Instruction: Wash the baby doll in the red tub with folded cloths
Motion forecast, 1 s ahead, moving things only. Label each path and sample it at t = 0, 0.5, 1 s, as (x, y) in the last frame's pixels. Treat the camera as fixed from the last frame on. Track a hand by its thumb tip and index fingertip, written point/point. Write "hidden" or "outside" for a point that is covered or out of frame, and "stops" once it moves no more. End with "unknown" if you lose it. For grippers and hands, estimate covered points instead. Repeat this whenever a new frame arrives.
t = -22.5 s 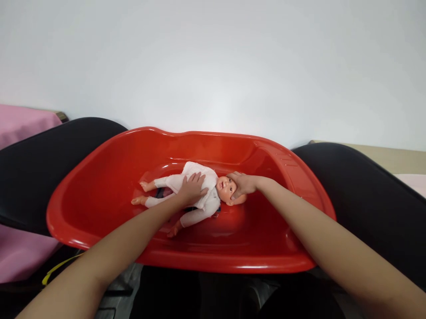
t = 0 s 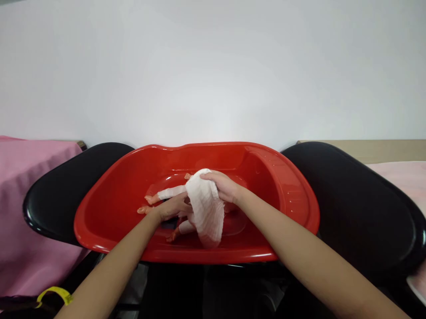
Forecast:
white washcloth: (206, 206) (198, 191) (198, 196)
left hand: (198, 208)/(203, 198) (180, 182)/(175, 180) (187, 183)/(183, 179)
right hand: (199, 176)/(197, 178) (210, 166)/(219, 177) (198, 174)/(202, 185)

